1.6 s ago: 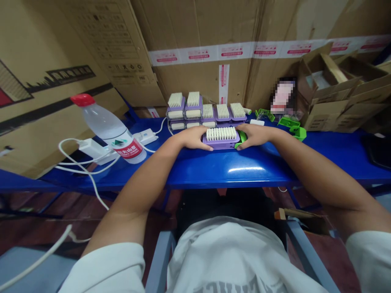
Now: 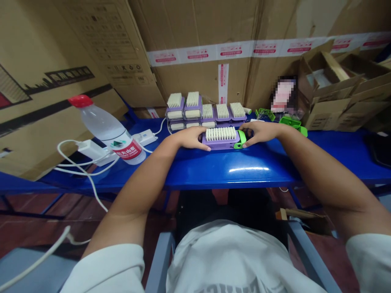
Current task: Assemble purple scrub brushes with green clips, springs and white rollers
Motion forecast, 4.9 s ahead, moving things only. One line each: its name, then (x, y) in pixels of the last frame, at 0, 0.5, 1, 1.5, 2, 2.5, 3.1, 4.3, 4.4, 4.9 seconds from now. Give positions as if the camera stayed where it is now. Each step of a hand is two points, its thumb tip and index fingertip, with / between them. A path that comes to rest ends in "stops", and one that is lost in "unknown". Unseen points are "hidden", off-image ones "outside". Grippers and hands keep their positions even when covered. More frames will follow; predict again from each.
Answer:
right hand: (241, 148)/(235, 134) (241, 148)/(233, 132) (235, 151)/(227, 131) (235, 150)/(227, 130) (235, 151)/(226, 124) (234, 152)/(226, 124) (234, 152)/(224, 127) (238, 149)/(228, 121) (238, 149)/(228, 121) (236, 150)/(226, 122)

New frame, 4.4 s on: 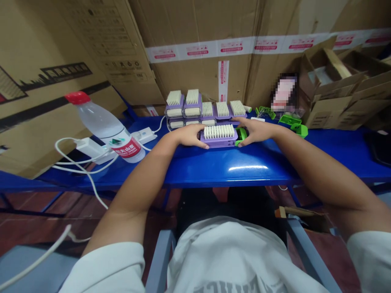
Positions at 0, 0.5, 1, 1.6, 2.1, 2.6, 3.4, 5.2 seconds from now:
right hand: (238, 147)/(228, 120) (236, 149)/(226, 121) (235, 148)/(226, 121) (233, 149)/(228, 133) (233, 149)/(228, 133) (237, 151)/(226, 130) (241, 147)/(240, 140) (240, 148)/(240, 140)

